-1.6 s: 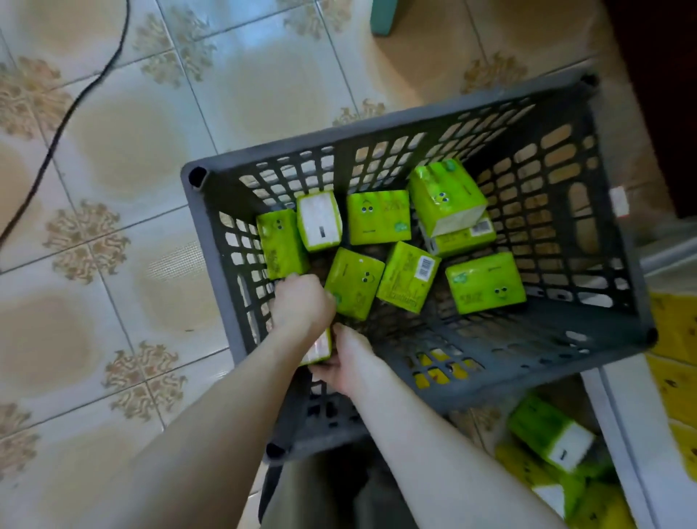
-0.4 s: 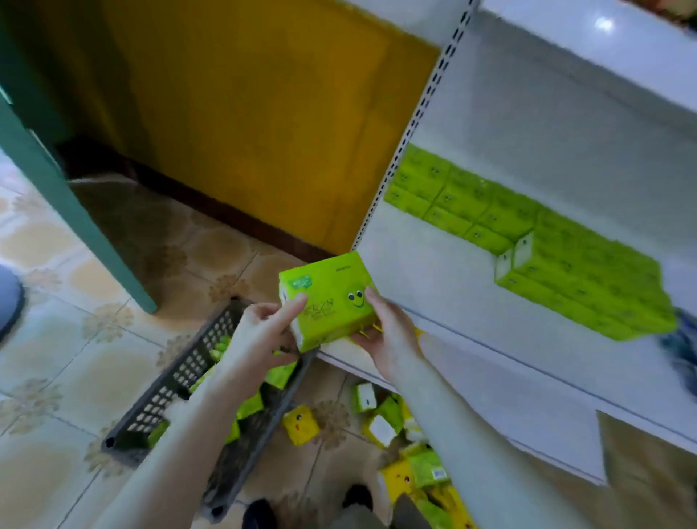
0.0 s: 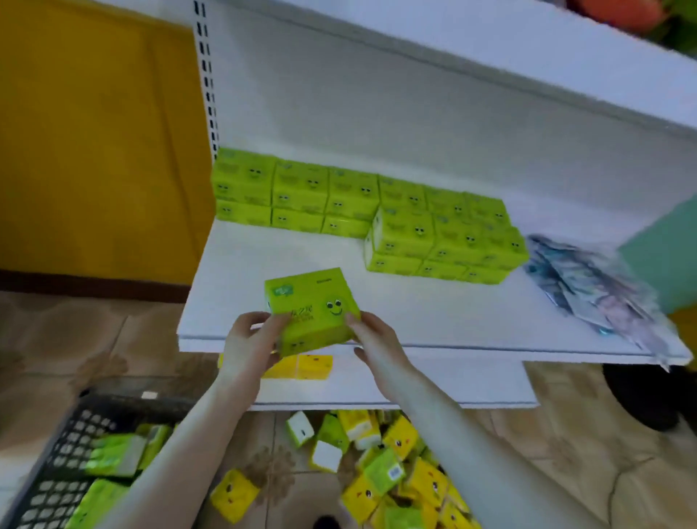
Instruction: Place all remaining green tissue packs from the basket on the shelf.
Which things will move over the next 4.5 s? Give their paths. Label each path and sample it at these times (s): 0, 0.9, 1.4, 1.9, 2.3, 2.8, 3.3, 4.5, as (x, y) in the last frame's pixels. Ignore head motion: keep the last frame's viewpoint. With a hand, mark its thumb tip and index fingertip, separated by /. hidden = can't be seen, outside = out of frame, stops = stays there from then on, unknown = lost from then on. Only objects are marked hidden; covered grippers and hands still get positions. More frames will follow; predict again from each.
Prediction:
green tissue pack: (311, 311) (344, 243) (344, 242) (337, 247) stops
green tissue pack: outside outside outside outside outside outside outside (81, 383)
left hand: (285, 314)/(277, 316) (331, 252)/(319, 245) (331, 254)/(314, 253) (239, 299)/(239, 287) outside/(12, 528) outside outside outside/(16, 411)
right hand: (345, 313)/(341, 314) (356, 262)/(355, 260) (352, 264)/(350, 264) (261, 308)/(256, 306) (99, 456)/(90, 461) outside outside (126, 358)/(122, 364)

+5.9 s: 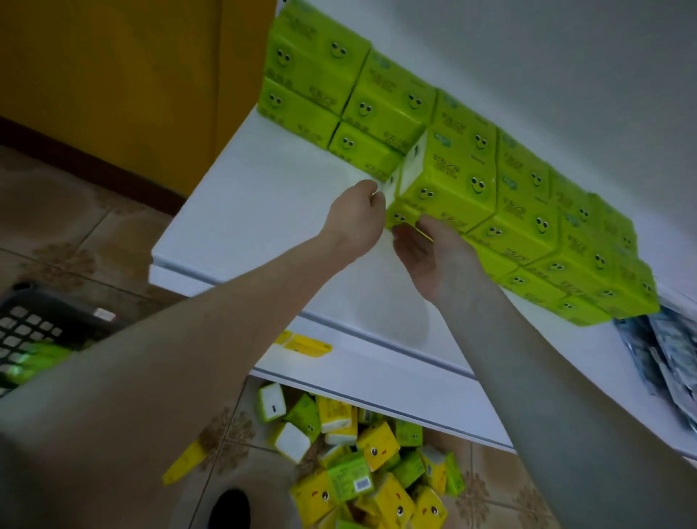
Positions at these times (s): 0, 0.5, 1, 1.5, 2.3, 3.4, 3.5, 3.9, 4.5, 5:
green tissue pack: (78, 431) (78, 431) (78, 431) (83, 429) outside (190, 203) (206, 184) (287, 219) (341, 161) (343, 162)
left hand: (374, 192)/(378, 215) outside outside (60, 444)/(65, 449) outside (191, 202)/(174, 218) (238, 188)/(220, 214) (272, 197)/(243, 194) (317, 167)/(315, 157) (325, 179)/(323, 159)
right hand: (414, 217)/(409, 217) (17, 338)/(8, 344) (43, 412)/(53, 409) (93, 416)/(104, 414) outside (295, 207)/(291, 202) (317, 204)/(307, 218) (355, 244)/(343, 264) (365, 194)/(369, 201) (377, 179)/(360, 204)

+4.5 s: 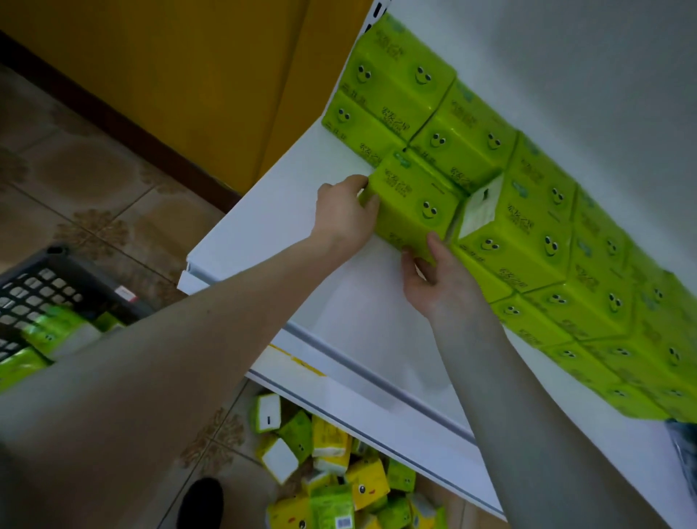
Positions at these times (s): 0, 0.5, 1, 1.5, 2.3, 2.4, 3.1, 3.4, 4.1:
green tissue pack: (414, 202) (419, 204) (423, 204) (402, 213) stops
green tissue pack: (60, 333) (60, 333) (60, 333) (60, 333) (60, 333) (60, 333) (53, 334) outside outside
left hand: (373, 193)/(372, 181) (380, 208)/(380, 185) (381, 198)/(384, 183) (324, 209)/(328, 202) outside outside (43, 339)/(49, 351) (9, 365)/outside outside
right hand: (419, 231)/(422, 240) (436, 217)/(409, 239) (433, 225)/(411, 238) (368, 224)/(357, 238) (10, 380)/(34, 386) (35, 367)/(55, 373) (69, 323)/(87, 322) (42, 332)/(47, 330) (46, 273)/(83, 274)

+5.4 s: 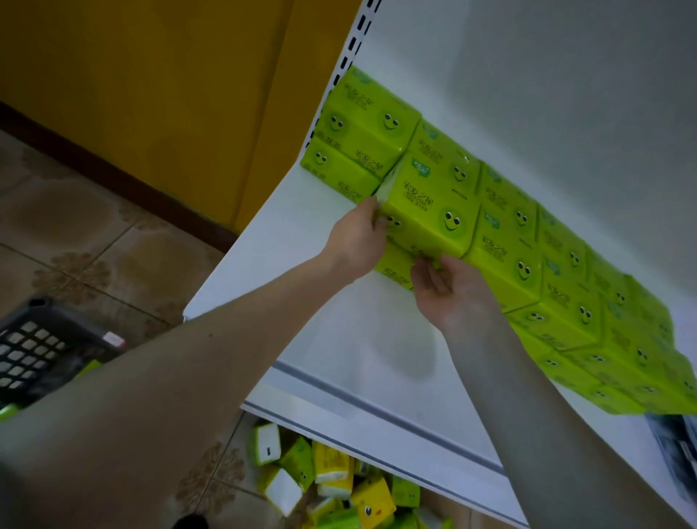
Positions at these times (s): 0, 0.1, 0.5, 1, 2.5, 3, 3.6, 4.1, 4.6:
green tissue pack: outside outside outside outside outside outside (174, 317) (305, 224) (325, 193)
left hand: (381, 213)/(378, 205) (376, 215)/(368, 204) (103, 288)/(119, 282) outside outside outside (154, 292)/(125, 291) (272, 209)/(254, 218) (277, 195)/(287, 204)
right hand: (435, 254)/(431, 251) (423, 256)/(420, 254) (177, 288)/(163, 292) outside outside outside (259, 344)/(233, 375) (329, 248)/(323, 262) (337, 235)/(338, 233)

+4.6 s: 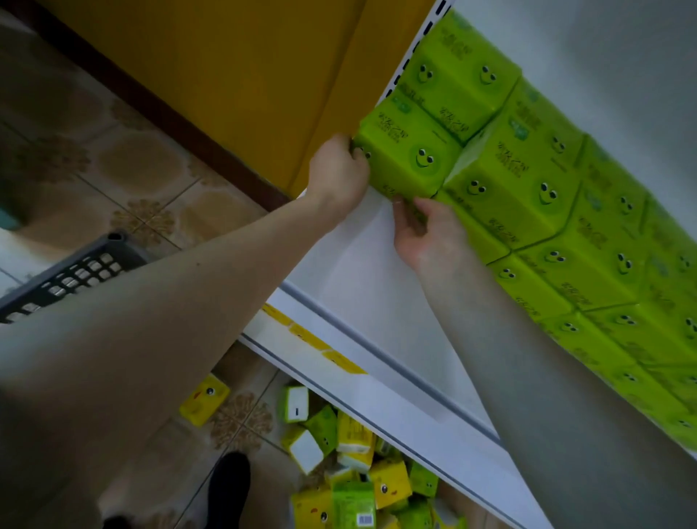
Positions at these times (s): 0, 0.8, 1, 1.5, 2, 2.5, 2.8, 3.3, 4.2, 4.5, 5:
green tissue pack: (406, 147) hidden hidden hidden hidden hidden (388, 165) stops
green tissue pack: outside outside outside outside (10, 417) outside outside (361, 90) (435, 116) stops
left hand: (351, 149)/(358, 161) outside outside outside outside outside outside (303, 60)/(269, 54) (367, 89)/(375, 100) (170, 192)/(197, 203) outside/(2, 392)
right hand: (408, 199)/(411, 194) (50, 347)/(34, 354) (2, 406)/outside (20, 438)/(1, 444) (37, 407)/(45, 416) outside/(18, 352) outside (394, 150)/(403, 165) (425, 154)/(409, 172) (253, 189)/(238, 190) (77, 352)/(63, 359)

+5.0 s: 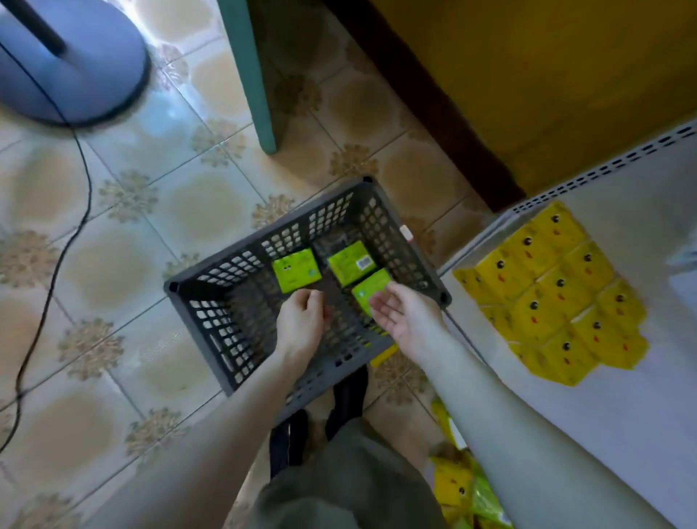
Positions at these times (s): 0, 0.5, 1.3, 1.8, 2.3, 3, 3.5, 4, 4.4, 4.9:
green tissue pack: (296, 269) (296, 269) (310, 277) (344, 282) outside outside outside outside outside hidden
left hand: (316, 289)/(330, 302) (277, 287)/(283, 294) (292, 271)/(285, 293) (319, 266)/(299, 241) (641, 174)/(552, 140) outside outside outside (511, 264)/(512, 256) (340, 304)/(341, 304)
right hand: (384, 287)/(381, 291) (325, 279)/(325, 279) (328, 264)/(332, 260) (403, 251)/(388, 256) outside/(695, 266) outside outside outside (651, 303)/(651, 308) (399, 283)/(393, 287)

